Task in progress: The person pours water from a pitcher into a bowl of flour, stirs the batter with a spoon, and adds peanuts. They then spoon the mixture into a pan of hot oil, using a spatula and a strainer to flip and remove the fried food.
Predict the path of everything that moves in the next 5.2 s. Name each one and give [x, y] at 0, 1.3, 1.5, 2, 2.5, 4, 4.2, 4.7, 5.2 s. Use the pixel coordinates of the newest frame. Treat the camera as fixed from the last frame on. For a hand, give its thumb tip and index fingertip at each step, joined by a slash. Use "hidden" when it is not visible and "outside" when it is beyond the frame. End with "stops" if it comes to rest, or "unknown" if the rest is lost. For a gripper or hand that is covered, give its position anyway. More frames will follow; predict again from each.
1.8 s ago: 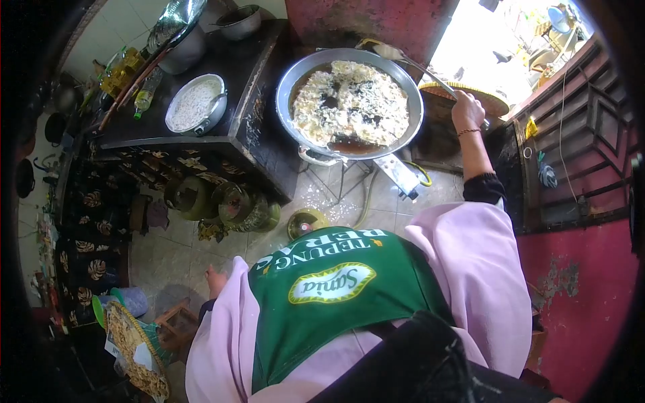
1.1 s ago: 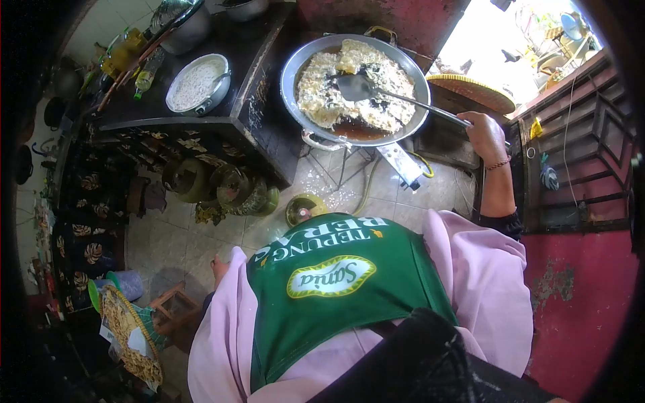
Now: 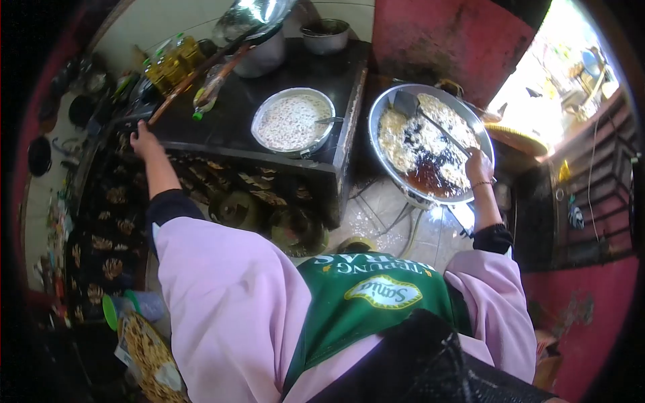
long metal spatula: [435, 125] [496, 175] [495, 158] [491, 157] [466, 153] [469, 153] [462, 176] [477, 162] [507, 187]
wire strainer with orange-brown wooden handle: [207, 65] [239, 34] [257, 23] [316, 49] [323, 56] [455, 146] [453, 147] [447, 155] [477, 176]
batch of fried peanut crackers: [425, 139] [443, 148] [443, 147] [444, 153] [447, 153] [464, 156] [466, 158] [472, 162] [484, 168]
left hand: [143, 120]/[139, 128] [183, 104]/[193, 98] [192, 100]/[207, 93] [250, 104]/[252, 105] [191, 142]/[193, 131] [377, 243]/[365, 213] [377, 243]/[366, 216] [379, 232]/[370, 206] [405, 230]/[402, 211]
right hand: [476, 159]/[470, 150] [523, 217]/[520, 209] [520, 205]/[517, 196] [516, 199]/[513, 189] [501, 197]/[497, 187] [503, 188]/[499, 179] [502, 206]/[496, 199] [511, 200]/[506, 191] [537, 220]/[534, 210]

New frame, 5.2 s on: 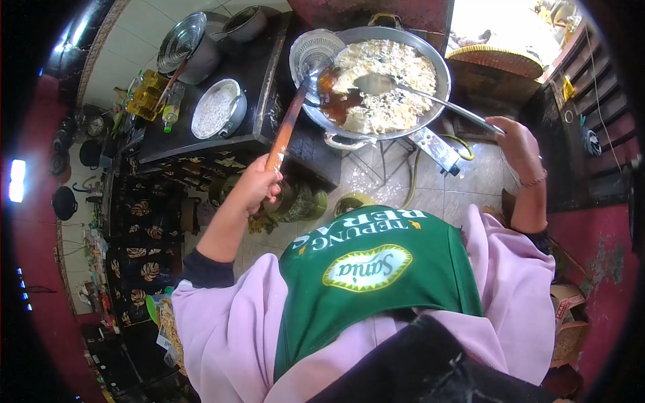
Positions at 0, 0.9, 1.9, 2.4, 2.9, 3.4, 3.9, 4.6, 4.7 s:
long metal spatula: [433, 99] [421, 112] [416, 73] [394, 101] [356, 102] [418, 102] [405, 82] [411, 59] [402, 56]
wire strainer with orange-brown wooden handle: [300, 99] [304, 131] [307, 121] [302, 118] [302, 127] [303, 126] [306, 123] [313, 108] [316, 107]
batch of fried peanut crackers: [385, 86] [359, 84] [329, 77] [337, 71] [338, 75] [335, 77] [336, 76] [341, 70] [346, 71]
left hand: [280, 175]/[283, 158] [262, 165]/[268, 163] [285, 151]/[291, 152] [279, 152]/[285, 149] [275, 159]/[281, 157] [276, 163]/[282, 160] [272, 156]/[284, 153] [289, 140]/[294, 137] [290, 141]/[295, 137]
right hand: [497, 135]/[489, 121] [475, 169]/[474, 153] [460, 114]/[453, 101] [450, 134]/[440, 120] [407, 130]/[397, 119] [466, 155]/[459, 139] [448, 126]/[441, 110] [444, 92]/[440, 82] [433, 85]/[429, 77]

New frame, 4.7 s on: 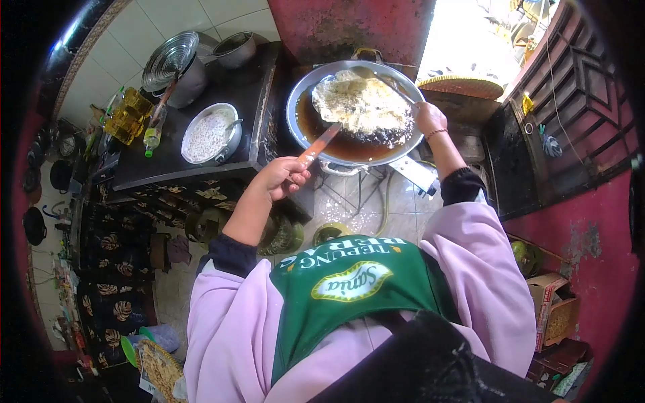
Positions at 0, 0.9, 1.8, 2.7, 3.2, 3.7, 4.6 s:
long metal spatula: [395, 90] [412, 127] [414, 110] [367, 116] [390, 100] [376, 113] [447, 155]
wire strainer with orange-brown wooden handle: [329, 135] [341, 158] [336, 142] [318, 143] [309, 134] [310, 134] [325, 156]
batch of fried peanut crackers: [359, 103] [369, 122] [357, 108] [338, 105] [339, 104] [349, 107] [365, 126]
left hand: [304, 166]/[307, 163] [303, 193]/[309, 188] [305, 165]/[312, 164] [285, 178]/[293, 176] [275, 157]/[283, 157] [278, 167]/[282, 163] [278, 186]/[288, 182]
right hand: [422, 115]/[417, 108] [457, 164]/[448, 152] [441, 136]/[435, 128] [422, 143]/[411, 134] [421, 130]/[416, 118] [409, 137]/[404, 130] [494, 189]/[485, 175]

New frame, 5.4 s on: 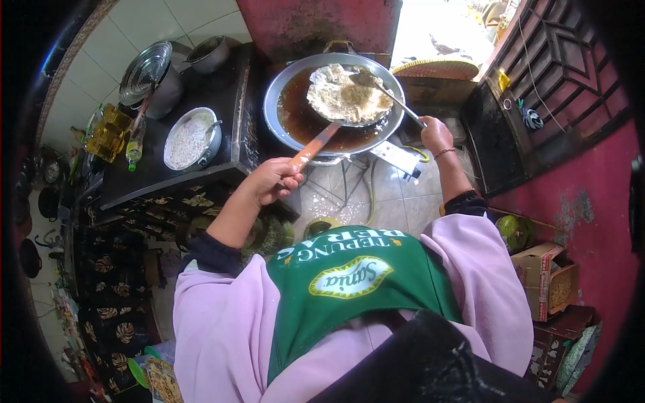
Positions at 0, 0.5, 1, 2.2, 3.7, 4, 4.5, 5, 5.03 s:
long metal spatula: [396, 102] [365, 87] [411, 89] [406, 60] [396, 116] [403, 116] stops
wire strainer with orange-brown wooden handle: [326, 134] [331, 129] [332, 125] [294, 129] [321, 112] [332, 102] [336, 91] stops
batch of fried peanut crackers: [349, 95] [347, 91] [347, 85] [320, 77] [360, 76] [368, 69] [370, 54] stops
left hand: [297, 169]/[301, 166] [305, 168]/[311, 162] [296, 174]/[306, 165] [245, 187]/[259, 176] [242, 152]/[261, 148] [257, 145]/[272, 143] [272, 139]/[285, 138] [270, 148]/[283, 143] [270, 148]/[283, 143]
right hand: [428, 129]/[422, 118] [399, 113]/[392, 105] [444, 127]/[438, 113] [442, 101]/[438, 88] [414, 139]/[405, 130] [426, 150]/[425, 149] [421, 172]/[419, 172] stops

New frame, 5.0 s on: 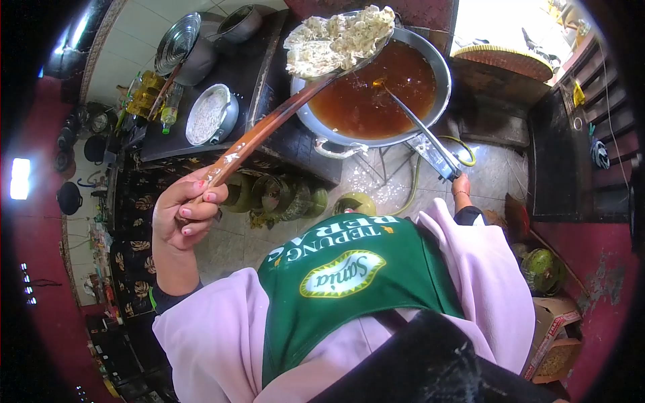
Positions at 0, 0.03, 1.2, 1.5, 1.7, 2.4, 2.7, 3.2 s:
long metal spatula: [413, 119] [413, 119] [385, 105] [354, 121] [311, 139] [163, 70] [168, 77] hidden
wire strainer with orange-brown wooden handle: [299, 99] [299, 99] [214, 143] [188, 150] [183, 156] [106, 133] [123, 124] [127, 139]
batch of fried peanut crackers: [338, 42] [338, 42] [204, 103] [169, 123] [162, 129] [99, 111] [116, 103] [116, 123]
left hand: [199, 181]/[232, 162] [199, 181]/[232, 162] [176, 194]/[196, 181] [170, 186]/[183, 178] [171, 183]/[185, 175] [103, 150]/[111, 136] [119, 142]/[126, 133] [119, 187]/[131, 178]
right hand: [458, 178]/[459, 176] [458, 178]/[459, 176] [420, 167]/[422, 147] [379, 174]/[385, 160] [354, 166]/[348, 168] [171, 71]/[171, 76] [177, 74]/[179, 80] [158, 68]/[157, 55]

